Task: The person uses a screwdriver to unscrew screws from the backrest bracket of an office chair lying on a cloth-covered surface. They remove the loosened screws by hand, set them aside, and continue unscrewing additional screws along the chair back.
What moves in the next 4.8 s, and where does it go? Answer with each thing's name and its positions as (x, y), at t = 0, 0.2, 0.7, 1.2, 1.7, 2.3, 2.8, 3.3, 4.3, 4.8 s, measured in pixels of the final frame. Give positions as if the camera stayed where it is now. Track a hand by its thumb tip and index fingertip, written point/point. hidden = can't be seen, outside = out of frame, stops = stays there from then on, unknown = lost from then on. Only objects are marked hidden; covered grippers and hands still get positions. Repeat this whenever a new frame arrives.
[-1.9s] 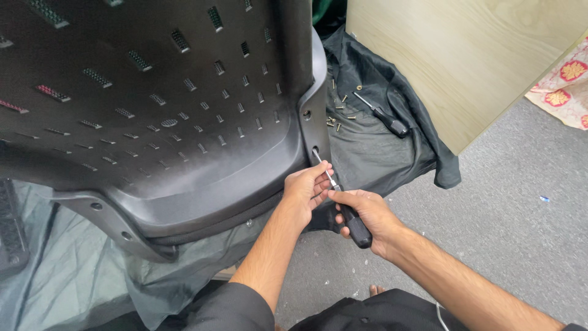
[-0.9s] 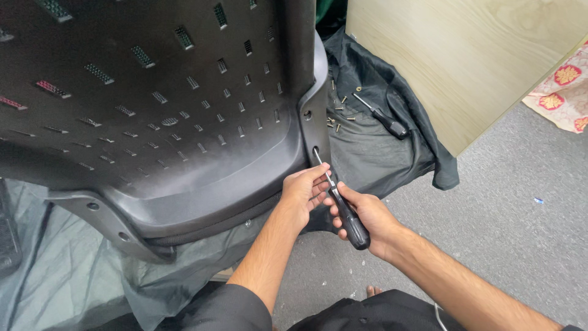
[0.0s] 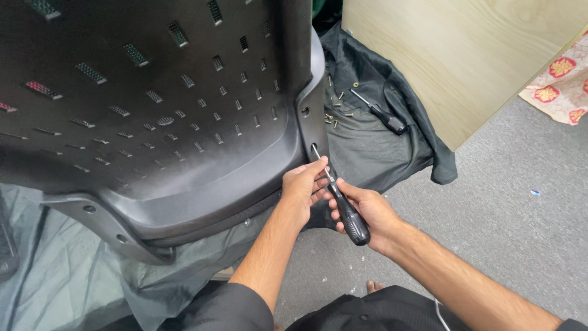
black-handled screwdriver: (342, 199) (351, 202) (348, 138) stops
screwdriver with ribbed black handle: (379, 112) (379, 112) (379, 112) (377, 100) (379, 178) (368, 227) (363, 214) (363, 204) (360, 187) (354, 180)
left hand: (324, 159)/(326, 167) (323, 163)/(330, 171) (299, 187)/(304, 188) (284, 196)/(289, 193) (331, 172)/(307, 159) (332, 184)/(315, 157) (329, 176)/(313, 162) (326, 171)/(329, 170) (303, 113)/(293, 123) (303, 111)/(292, 116)
right hand: (340, 180)/(327, 196) (351, 185)/(340, 200) (368, 137)/(376, 135) (383, 116)/(391, 105) (370, 179)/(362, 192) (347, 213)/(340, 226) (339, 206)/(338, 219) (339, 196)/(342, 206) (340, 186)/(347, 208) (341, 176)/(338, 195)

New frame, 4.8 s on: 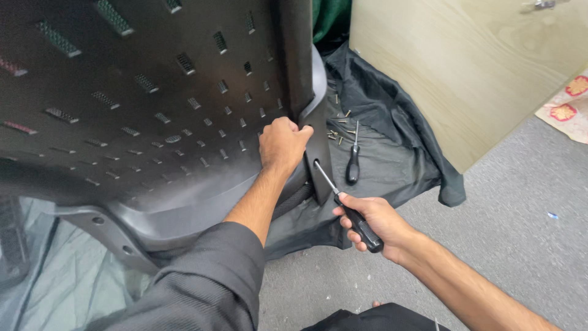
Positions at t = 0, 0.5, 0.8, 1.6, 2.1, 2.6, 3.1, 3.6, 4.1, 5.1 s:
right hand: (343, 195)/(340, 214) (334, 201)/(341, 215) (336, 195)/(330, 209) (341, 190)/(328, 207) (334, 197)/(332, 213) (335, 199)/(336, 214) (337, 194)/(333, 212) (342, 187)/(326, 205) (334, 195)/(340, 211) (336, 199)/(340, 214)

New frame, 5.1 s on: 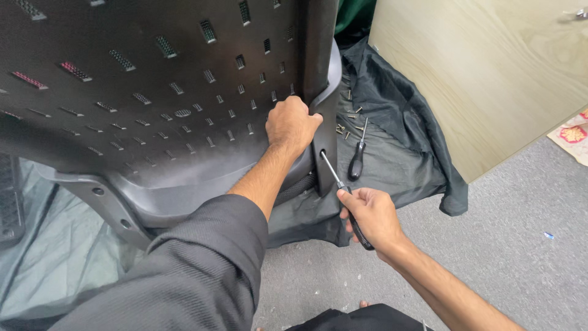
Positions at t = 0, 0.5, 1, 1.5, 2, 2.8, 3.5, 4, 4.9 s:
screwdriver with ribbed black handle: (347, 198) (349, 199) (347, 199) (346, 199) (348, 199) (350, 189) (337, 168) (338, 164) (339, 163)
right hand: (340, 192)/(342, 208) (346, 184)/(341, 204) (341, 184)/(338, 202) (343, 182)/(337, 201) (342, 181)/(338, 199) (350, 178)/(339, 193) (330, 166)/(325, 174) (339, 149)/(321, 162) (330, 144)/(330, 163)

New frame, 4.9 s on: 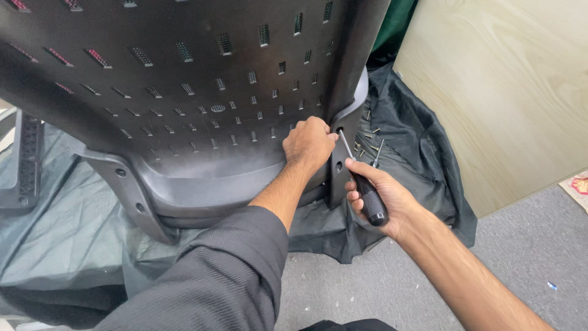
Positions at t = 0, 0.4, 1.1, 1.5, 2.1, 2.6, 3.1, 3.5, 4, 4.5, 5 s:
screwdriver with ribbed black handle: (360, 177) (358, 179) (358, 178) (355, 180) (196, 264) (153, 276) (166, 260) (167, 258) (165, 254) (168, 252) (169, 252)
left hand: (336, 137)/(328, 135) (336, 137)/(328, 138) (336, 136)/(328, 137) (331, 140)/(327, 137) (162, 214)/(169, 207) (142, 236)/(138, 222) (172, 195)/(131, 180) (165, 181)/(160, 172) stops
right hand: (354, 158)/(352, 176) (361, 160)/(343, 178) (357, 161)/(348, 177) (357, 165)/(341, 181) (184, 260)/(190, 276) (147, 273)/(150, 288) (160, 251)/(158, 265) (164, 246)/(168, 258) (159, 241)/(162, 253) (169, 236)/(161, 251) (162, 239)/(168, 249)

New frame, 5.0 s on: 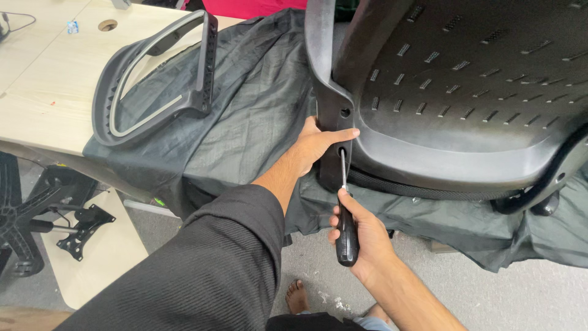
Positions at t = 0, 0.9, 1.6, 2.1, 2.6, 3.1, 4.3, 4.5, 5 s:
screwdriver with ribbed black handle: (345, 207) (355, 187) (345, 168) (347, 168) (355, 174) outside outside outside outside
left hand: (356, 133)/(329, 122) (332, 112)/(306, 102) (334, 117)/(341, 57) (330, 120)/(341, 57) (336, 122)/(335, 59) (434, 198)/(426, 189) (416, 162)/(397, 188) (420, 163)/(397, 188) (425, 163)/(397, 186)
right hand: (343, 192)/(341, 203) (358, 178)/(342, 191) (350, 159)/(333, 168) (346, 151)/(339, 164) (358, 153)/(340, 169) outside/(585, 244) outside outside outside

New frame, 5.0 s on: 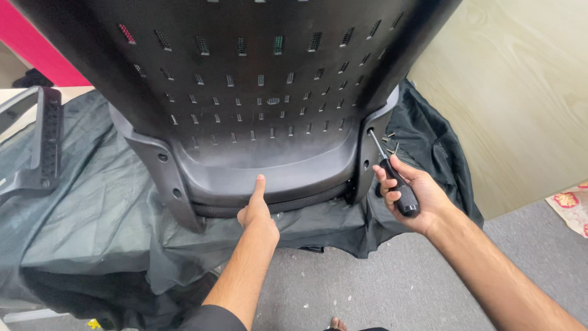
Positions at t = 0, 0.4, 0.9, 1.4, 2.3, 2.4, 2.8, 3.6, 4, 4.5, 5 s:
screwdriver with ribbed black handle: (390, 172) (388, 175) (389, 175) (385, 175) (376, 217) (375, 215) (382, 210) (382, 208) (388, 212) (384, 182) (385, 178)
right hand: (394, 156)/(380, 168) (382, 161)/(381, 173) (384, 164)/(385, 174) (377, 163)/(378, 174) (373, 210)/(367, 224) (371, 209)/(366, 224) (376, 206)/(382, 221) (383, 192)/(373, 208) (387, 201)/(377, 213) (382, 179)/(374, 186) (374, 173)/(380, 181)

